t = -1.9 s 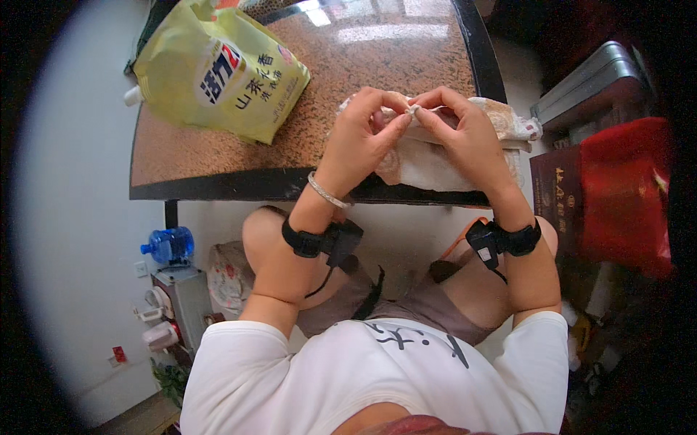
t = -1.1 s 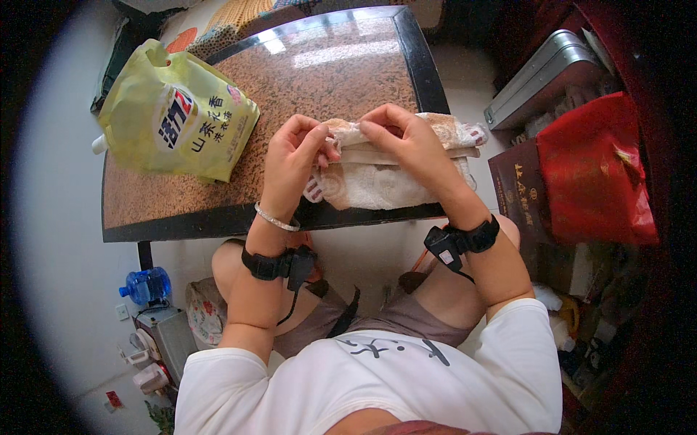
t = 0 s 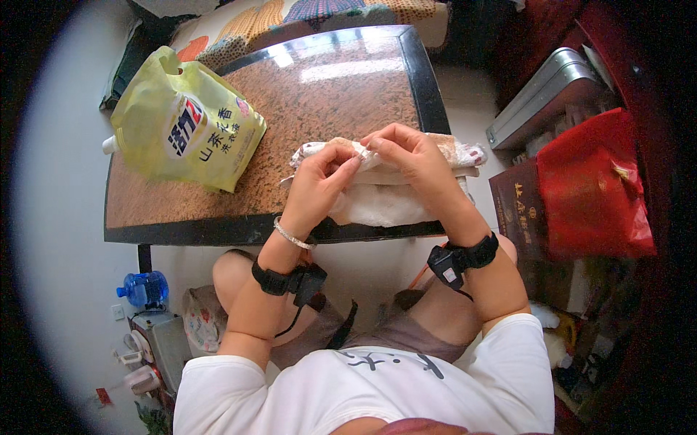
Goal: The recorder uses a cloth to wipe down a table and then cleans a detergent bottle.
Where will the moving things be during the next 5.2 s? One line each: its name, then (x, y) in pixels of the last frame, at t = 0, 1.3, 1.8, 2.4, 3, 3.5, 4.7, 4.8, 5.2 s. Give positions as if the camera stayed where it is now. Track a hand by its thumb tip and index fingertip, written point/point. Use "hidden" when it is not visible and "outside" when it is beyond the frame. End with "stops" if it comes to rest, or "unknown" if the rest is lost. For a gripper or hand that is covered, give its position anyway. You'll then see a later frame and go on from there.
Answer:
white and tan patterned cloth: (383, 181) (377, 183) (373, 183) (376, 192) (388, 187) (401, 180) stops
left hand: (357, 163)/(358, 164) (346, 150)/(353, 150) (339, 146)/(345, 151) (339, 146)/(345, 148) (329, 145)/(337, 150) (333, 156)/(339, 156) (319, 144)/(320, 154) (317, 143)/(321, 149) (338, 164)/(342, 162)
right hand: (375, 142)/(369, 148) (387, 133)/(374, 141) (388, 131)/(384, 144) (358, 170)/(363, 165) (357, 170)/(354, 176) (350, 164)/(347, 168) (339, 175)/(335, 173) (337, 179)/(334, 178) (348, 155)/(346, 174)

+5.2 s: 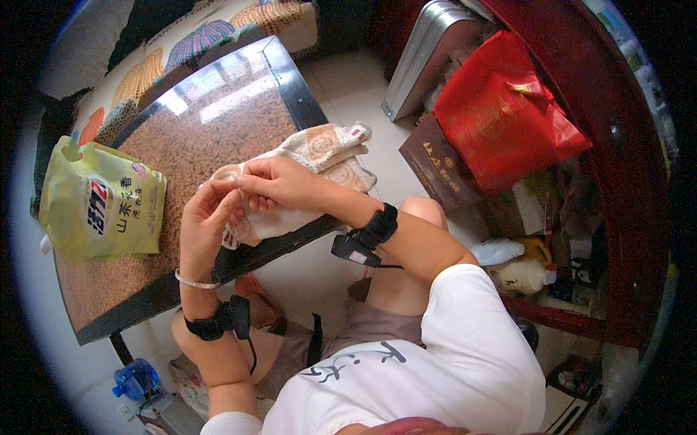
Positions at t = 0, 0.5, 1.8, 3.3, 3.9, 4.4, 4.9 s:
left hand: (232, 191)/(237, 188) (236, 207)/(240, 206) (246, 185)/(247, 186) (248, 199)/(254, 207) (251, 201)/(260, 200) (252, 201)/(259, 203) (233, 188)/(240, 203)
right hand: (237, 180)/(243, 197) (236, 186)/(250, 204) (256, 199)/(248, 201) (238, 196)/(247, 209) (240, 189)/(248, 206) (241, 189)/(249, 210) (244, 178)/(245, 188)

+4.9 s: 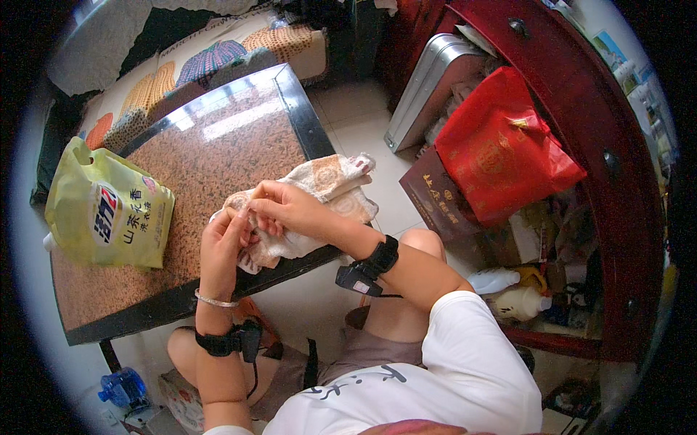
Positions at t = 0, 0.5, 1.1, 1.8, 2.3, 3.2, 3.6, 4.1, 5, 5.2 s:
white and tan patterned cloth: (303, 207) (302, 206) (299, 208) (290, 213) (283, 217) (294, 214) (297, 210) (274, 222) (282, 220) (281, 221)
left hand: (241, 210)/(247, 226) (228, 207)/(237, 217) (224, 209)/(224, 226) (229, 204)/(235, 212) (221, 206)/(225, 211) (247, 217)/(248, 210) (255, 213)/(259, 203) (256, 214)/(257, 217) (257, 210)/(258, 211) (247, 213)/(248, 216)
right hand: (252, 202)/(252, 211) (255, 206)/(248, 204) (256, 208)/(247, 206) (260, 208)/(253, 204) (261, 206)/(256, 204) (258, 196)/(257, 200) (252, 207)/(255, 202) (267, 190)/(267, 192) (270, 197)/(274, 198) (261, 209)/(268, 211)

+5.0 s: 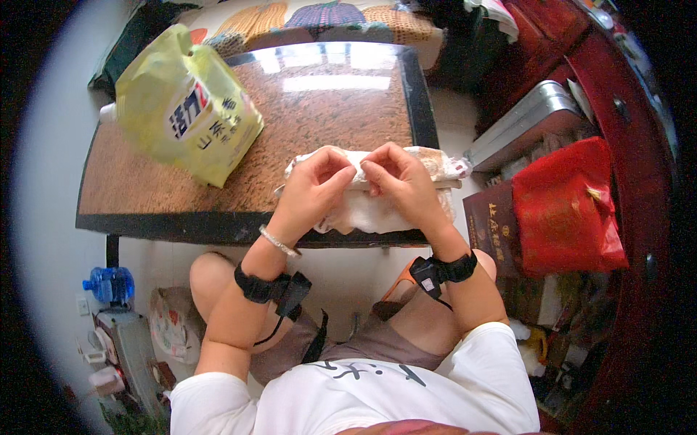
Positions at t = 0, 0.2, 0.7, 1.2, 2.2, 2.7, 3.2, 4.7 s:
left hand: (349, 172)/(348, 173) (338, 171)/(337, 174) (345, 181)/(347, 183) (341, 177)/(342, 176) (330, 161)/(333, 153) (342, 177)/(348, 180) (340, 198)/(346, 193) (345, 169)/(342, 175)
right hand: (367, 165)/(368, 167) (354, 173)/(357, 177) (353, 167)/(352, 175) (359, 169)/(358, 178) (348, 170)/(346, 160) (366, 150)/(359, 160) (353, 180)/(354, 189) (372, 163)/(366, 167)

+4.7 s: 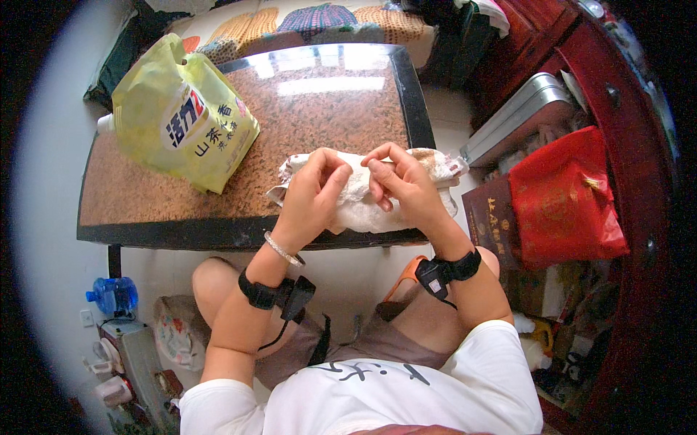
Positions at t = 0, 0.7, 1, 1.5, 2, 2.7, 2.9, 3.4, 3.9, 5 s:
white and tan patterned cloth: (365, 190) (377, 190) (374, 191) (380, 187) (376, 190) (365, 190) stops
left hand: (348, 169)/(345, 175) (343, 168)/(339, 180) (342, 169)/(338, 176) (345, 165)/(348, 185) (349, 169)/(345, 178) (342, 156)/(340, 190) (344, 156)/(344, 184) (353, 170)/(348, 177) (350, 163)/(359, 179) (355, 172)/(363, 177)
right hand: (374, 162)/(369, 166) (361, 176)/(357, 182) (357, 180)/(354, 185) (356, 181)/(357, 197) (356, 185)/(358, 201) (369, 176)/(365, 193) (368, 174)/(364, 191) (368, 179)/(367, 188) (368, 174)/(369, 188) (370, 172)/(368, 176)

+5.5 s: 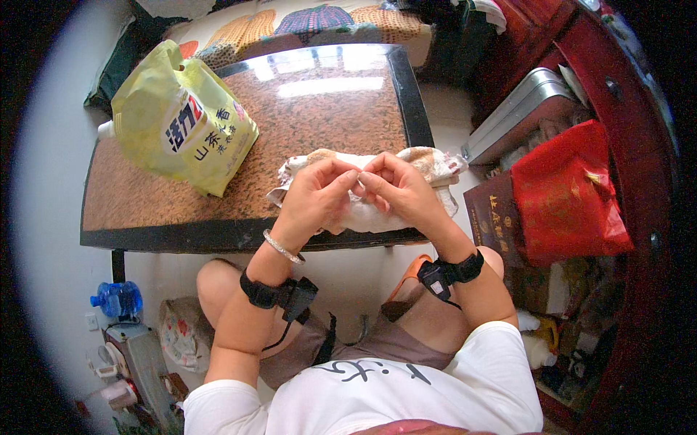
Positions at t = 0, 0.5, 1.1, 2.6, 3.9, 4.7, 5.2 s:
left hand: (355, 173)/(360, 176) (357, 180)/(352, 182) (355, 186)/(350, 188) (348, 160)/(358, 168) (342, 159)/(340, 185) (354, 162)/(363, 177) (357, 161)/(370, 184)

